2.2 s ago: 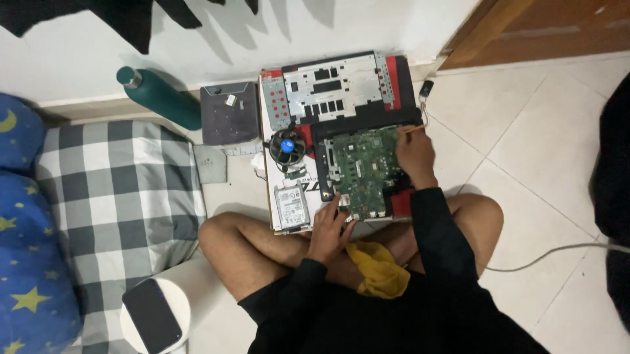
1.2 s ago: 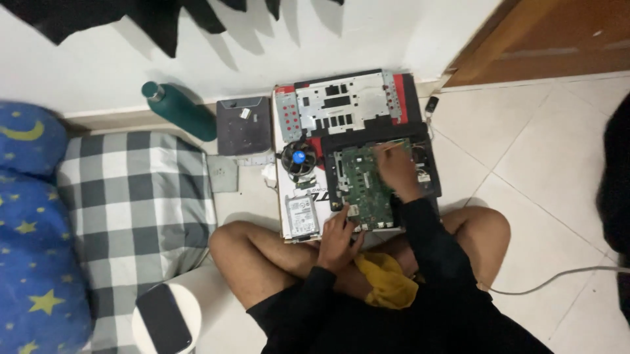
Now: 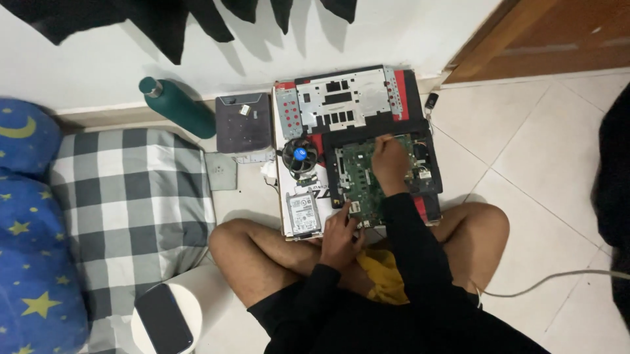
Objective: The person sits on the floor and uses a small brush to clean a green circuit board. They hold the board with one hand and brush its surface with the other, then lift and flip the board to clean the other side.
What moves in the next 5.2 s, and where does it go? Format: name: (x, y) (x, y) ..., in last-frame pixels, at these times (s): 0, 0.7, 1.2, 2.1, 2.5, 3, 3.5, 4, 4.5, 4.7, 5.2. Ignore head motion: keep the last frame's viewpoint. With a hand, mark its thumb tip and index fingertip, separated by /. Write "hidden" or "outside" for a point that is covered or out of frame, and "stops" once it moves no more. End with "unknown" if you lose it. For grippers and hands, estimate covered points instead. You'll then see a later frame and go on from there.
green circuit board: (370, 177) (373, 181) (375, 179) (378, 171) (378, 172) (377, 169) (382, 171) stops
small orange-handled brush: (385, 142) (384, 145) (381, 150) (382, 201) (402, 195) (393, 202) (405, 204) (411, 202) (427, 182) (417, 192) (423, 184)
left hand: (362, 228)/(357, 222) (361, 227)/(359, 220) (363, 227)/(360, 219) (365, 229)/(356, 208) (366, 229)/(360, 199) stops
right hand: (383, 138)/(377, 147) (371, 143)/(366, 147) (371, 149)/(364, 152) (373, 201)/(364, 194) (387, 189)/(379, 185) (375, 207)/(370, 208) (394, 210)/(385, 218) (396, 207)/(388, 204) (417, 183)/(412, 182) (406, 196)/(397, 198) (406, 181)/(402, 179)

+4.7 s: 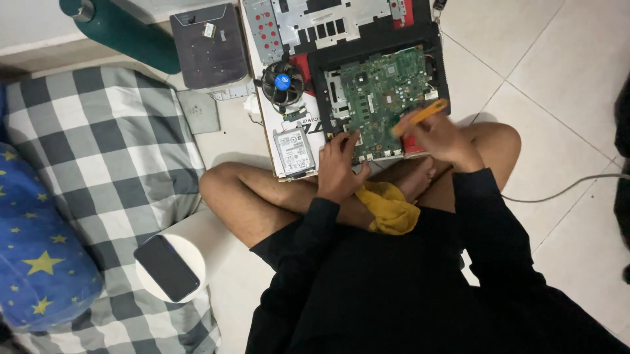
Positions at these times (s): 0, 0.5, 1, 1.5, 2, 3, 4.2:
green circuit board: (379, 95) (380, 94) (380, 94) (379, 94) (380, 94) (376, 98) (369, 105)
small orange-handled brush: (420, 116) (428, 106) (437, 98) (444, 78) (449, 61) (418, 57) (394, 50)
right hand: (407, 122)/(396, 125) (408, 104)/(403, 102) (419, 94)/(411, 94) (430, 74)/(418, 78) (439, 56)/(432, 59) (406, 57)/(399, 65) (375, 46)/(376, 61)

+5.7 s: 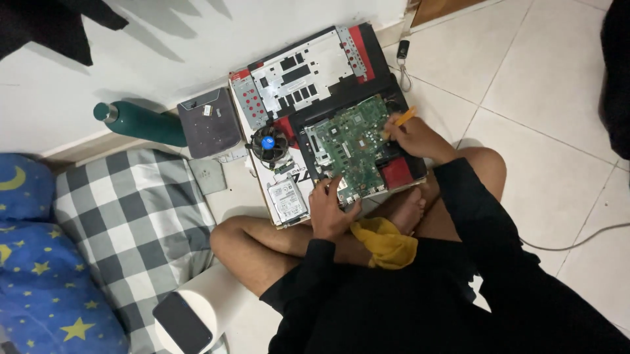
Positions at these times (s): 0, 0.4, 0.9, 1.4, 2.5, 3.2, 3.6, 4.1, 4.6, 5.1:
small orange-handled brush: (399, 122) (405, 120) (389, 152) (386, 145) (373, 176) (365, 173) (362, 172) (361, 177) (353, 194) (368, 172)
left hand: (361, 202)/(341, 177) (359, 200)/(340, 176) (360, 201)/(343, 177) (378, 197)/(368, 176) (360, 247)/(353, 232) (336, 222)/(337, 215) (333, 220)/(334, 212) (343, 217)/(339, 204) (351, 205)/(344, 201) (351, 203)/(335, 186)
right hand: (387, 124)/(385, 131) (390, 120)/(387, 123) (373, 154)/(370, 162) (369, 153)/(368, 155) (353, 177)/(350, 180) (350, 177)/(348, 175) (345, 180)/(342, 180) (352, 181)/(350, 178) (343, 201)/(340, 199) (361, 180)/(358, 179)

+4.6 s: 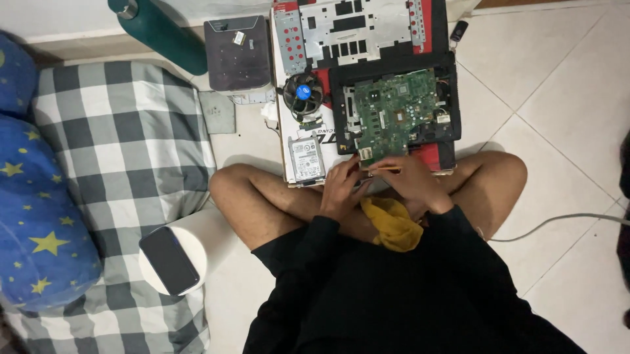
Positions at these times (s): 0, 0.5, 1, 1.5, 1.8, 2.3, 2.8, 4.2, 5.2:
green circuit board: (390, 116) (390, 115) (391, 116) (394, 120) (397, 120) (392, 126) (405, 134) (384, 155) (386, 165)
small orange-handled brush: (384, 168) (405, 149) (409, 163) (428, 149) (436, 140) (441, 132) (485, 110) (430, 154) (436, 140)
left hand: (370, 180)/(364, 173) (371, 177)/(360, 156) (374, 177)/(354, 147) (375, 165)/(358, 153) (378, 163)/(376, 159) (382, 171)/(373, 174) (390, 198)/(378, 190) (351, 192)/(352, 140) (357, 197)/(362, 145)
right hand: (373, 173)/(368, 170) (395, 156)/(390, 154) (397, 174)/(390, 171) (417, 154)/(413, 151) (427, 142)/(422, 142) (430, 133)/(423, 137) (471, 109)/(465, 107) (428, 153)/(407, 154) (436, 132)/(416, 141)

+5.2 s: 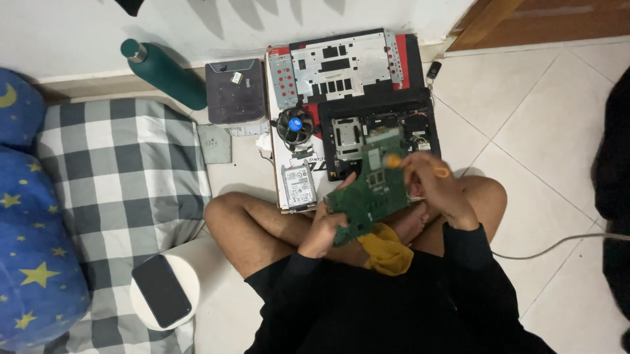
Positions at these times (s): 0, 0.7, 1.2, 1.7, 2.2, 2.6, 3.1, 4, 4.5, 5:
green circuit board: (372, 189) (385, 203) (384, 201) (380, 201) (377, 186) (380, 185) (382, 187) (352, 163) (347, 163) (355, 163)
small orange-handled brush: (416, 166) (437, 158) (429, 169) (440, 161) (396, 192) (392, 190) (380, 196) (385, 208) (415, 176) (400, 198)
left hand: (347, 221)/(350, 172) (350, 231)/(359, 182) (351, 233)/(361, 181) (342, 235)/(358, 181) (338, 198)/(352, 178) (323, 179)/(360, 169) (330, 176)/(360, 168) (297, 178)/(323, 166) (292, 189)/(321, 173) (339, 189)/(343, 189)
right hand: (415, 159)/(399, 167) (439, 140)/(420, 160) (427, 152)/(412, 176) (440, 153)/(417, 167) (389, 178)/(380, 203) (390, 179)/(376, 200) (373, 182)/(365, 207) (378, 193)/(363, 220) (413, 171)/(397, 175) (382, 191)/(379, 203)

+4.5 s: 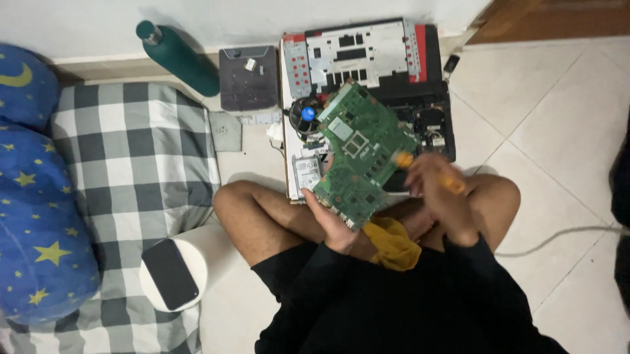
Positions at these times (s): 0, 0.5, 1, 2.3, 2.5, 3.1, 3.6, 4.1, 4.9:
green circuit board: (359, 155) (367, 156) (377, 163) (394, 183) (392, 187) (394, 193) stops
small orange-handled brush: (428, 172) (413, 193) (450, 155) (439, 158) (429, 176) (454, 155) (456, 158) (456, 160) (438, 169)
left hand: (302, 179)/(332, 165) (350, 182)/(354, 182) (358, 204)/(352, 183) (372, 218)/(372, 177) (372, 218)/(372, 180) (372, 229)/(381, 189) (371, 231)/(385, 191) (364, 228)/(380, 190) (372, 224)/(377, 183)
right hand: (426, 166)/(410, 170) (395, 185)/(390, 197) (446, 140)/(434, 147) (421, 149)/(405, 152) (398, 173)/(391, 167) (436, 147)/(424, 151) (423, 143)/(420, 153) (433, 157)/(420, 139) (415, 149)/(397, 155)

